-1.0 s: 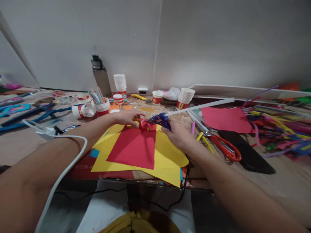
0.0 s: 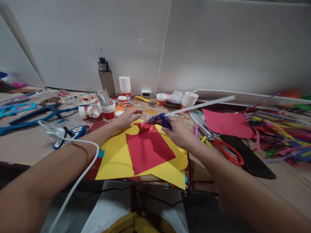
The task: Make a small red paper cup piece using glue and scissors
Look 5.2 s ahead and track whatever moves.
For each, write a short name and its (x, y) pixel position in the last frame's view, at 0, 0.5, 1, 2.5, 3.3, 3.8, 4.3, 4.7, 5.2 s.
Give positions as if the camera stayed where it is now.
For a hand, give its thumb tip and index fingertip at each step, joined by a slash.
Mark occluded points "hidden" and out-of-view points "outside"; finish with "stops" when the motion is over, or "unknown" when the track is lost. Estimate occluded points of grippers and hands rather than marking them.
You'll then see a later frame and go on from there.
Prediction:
left hand: (141, 116)/(143, 113) (144, 126)/(148, 113) stops

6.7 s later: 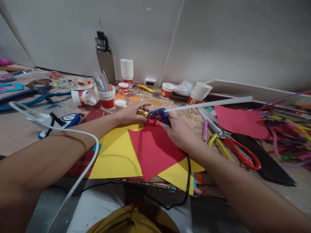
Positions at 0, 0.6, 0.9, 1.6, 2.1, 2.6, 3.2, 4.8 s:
blue hot glue gun: (161, 115) (166, 114) (165, 115) (163, 114) (168, 114) (169, 114) (173, 110) (176, 108)
red paper sheet with cut-out edge: (154, 149) (155, 149) (155, 149) (154, 149) (155, 147) (156, 149) (157, 145) (166, 143)
small red paper cup ring: (152, 121) (152, 120) (151, 120) (152, 121) (151, 120) (150, 122) (157, 117) (159, 109)
left hand: (148, 120)/(152, 104) (148, 121)/(153, 105) (148, 121)/(153, 105) (148, 122)/(152, 104) (146, 123)/(150, 103) (143, 126)/(142, 116) (147, 118)/(147, 114) (152, 109)/(152, 109)
right hand: (162, 122)/(161, 118) (168, 122)/(167, 116) (167, 122)/(165, 116) (162, 122)/(162, 116) (169, 122)/(168, 117) (170, 122)/(169, 119) (172, 118)/(171, 114) (175, 117)/(173, 108)

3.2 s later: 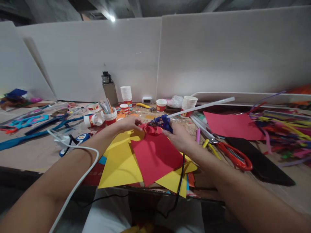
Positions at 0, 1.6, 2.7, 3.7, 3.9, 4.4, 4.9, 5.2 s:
blue hot glue gun: (162, 122) (163, 121) (162, 122) (169, 116) (168, 116) (164, 120) (165, 120) (161, 123)
red paper sheet with cut-out edge: (154, 155) (159, 152) (161, 147) (158, 134) (160, 133) (160, 138) (159, 134) (156, 130)
small red paper cup ring: (151, 129) (151, 123) (149, 122) (144, 116) (147, 116) (146, 123) (147, 124) (143, 122)
left hand: (143, 132)/(143, 128) (145, 124)/(145, 123) (145, 123)/(147, 121) (142, 118)/(143, 112) (143, 118)/(146, 111) (141, 115)/(148, 116) (143, 116)/(149, 118) (140, 115)/(144, 116)
right hand: (162, 129)/(162, 126) (162, 128)/(162, 121) (161, 129)/(161, 125) (167, 125)/(167, 118) (166, 124)/(166, 119) (163, 128)/(163, 123) (164, 127)/(165, 123) (163, 129)/(163, 128)

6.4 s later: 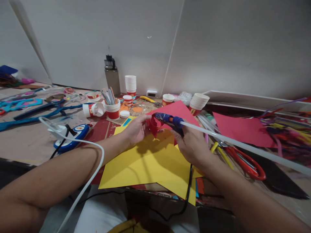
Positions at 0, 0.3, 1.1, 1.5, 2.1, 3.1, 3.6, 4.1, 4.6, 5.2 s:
blue hot glue gun: (172, 122) (171, 122) (175, 118) (174, 121) (174, 120) (189, 109) (185, 115) (178, 114) (174, 120) (174, 120)
red paper sheet with cut-out edge: (173, 114) (172, 112) (162, 107) (169, 109) (164, 108) (149, 101) (145, 88) (159, 93) (179, 96) (167, 112)
small red paper cup ring: (156, 122) (156, 121) (153, 116) (156, 121) (154, 116) (142, 107) (135, 98) (137, 99) (150, 107) (152, 132)
left hand: (152, 117)/(157, 116) (152, 116)/(157, 114) (153, 112)/(155, 110) (154, 116)/(157, 115) (152, 112)/(155, 111) (141, 102)/(142, 101) (132, 92)/(131, 93) (131, 92)/(133, 92) (143, 103)/(146, 99) (150, 116)/(154, 114)
right hand: (173, 129)/(173, 125) (172, 130)/(170, 124) (175, 126)/(176, 121) (174, 129)/(174, 125) (172, 129)/(170, 123) (184, 117)/(183, 119) (179, 119)/(179, 122) (175, 119)/(180, 120) (185, 108)/(183, 104) (177, 118)/(174, 114)

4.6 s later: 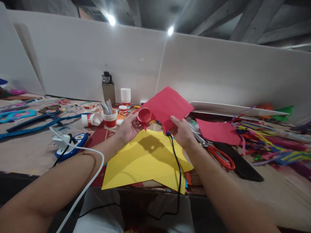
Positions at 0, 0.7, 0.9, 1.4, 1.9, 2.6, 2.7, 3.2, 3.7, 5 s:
red paper sheet with cut-out edge: (167, 107) (158, 120) (159, 120) (149, 110) (148, 105) (143, 106) (144, 106) (140, 99) (145, 100) (135, 94)
small red paper cup ring: (144, 116) (146, 137) (147, 136) (143, 125) (143, 123) (138, 121) (139, 122) (134, 117) (139, 121) (133, 116)
scissors with red and yellow handles: (210, 149) (210, 149) (210, 149) (210, 149) (205, 150) (237, 137) (222, 129) (167, 133) (165, 135) (165, 136)
left hand: (138, 113)/(141, 110) (145, 123)/(147, 121) (144, 124)/(147, 123) (138, 116)/(138, 116) (136, 112)/(137, 112) (131, 112)/(134, 112) (132, 112)/(134, 112) (127, 109)/(130, 108) (132, 110)/(134, 112) (125, 107)/(128, 108)
right hand: (171, 116)/(170, 113) (166, 124)/(164, 121) (167, 122)/(164, 121) (196, 134)/(200, 137) (202, 149)/(208, 145) (222, 140)/(220, 127) (203, 133)/(200, 121) (163, 135)/(164, 135) (160, 138)/(158, 138) (163, 138)/(161, 135)

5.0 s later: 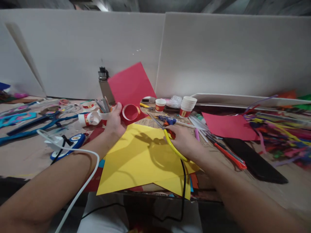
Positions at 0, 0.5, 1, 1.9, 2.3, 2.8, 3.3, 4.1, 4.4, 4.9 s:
red paper sheet with cut-out edge: (132, 89) (143, 99) hidden hidden (153, 106) (160, 120) (160, 124) (166, 120) (166, 117) (170, 115)
small red paper cup ring: (130, 113) (132, 118) hidden hidden (140, 127) (145, 140) (145, 145) (144, 133) (145, 134) (150, 131)
scissors with red and yellow handles: (167, 133) (159, 144) (159, 147) stops
left hand: (121, 104)/(125, 104) (128, 106)/(131, 107) unknown
right hand: (164, 136)/(162, 132) (160, 149)/(159, 141) (158, 143)/(162, 144) (195, 138)/(194, 136) (187, 111)/(184, 113) (169, 128)/(166, 126) (170, 125)/(166, 125) (177, 119)/(173, 118) (174, 123)/(172, 119) (179, 118)/(177, 116)

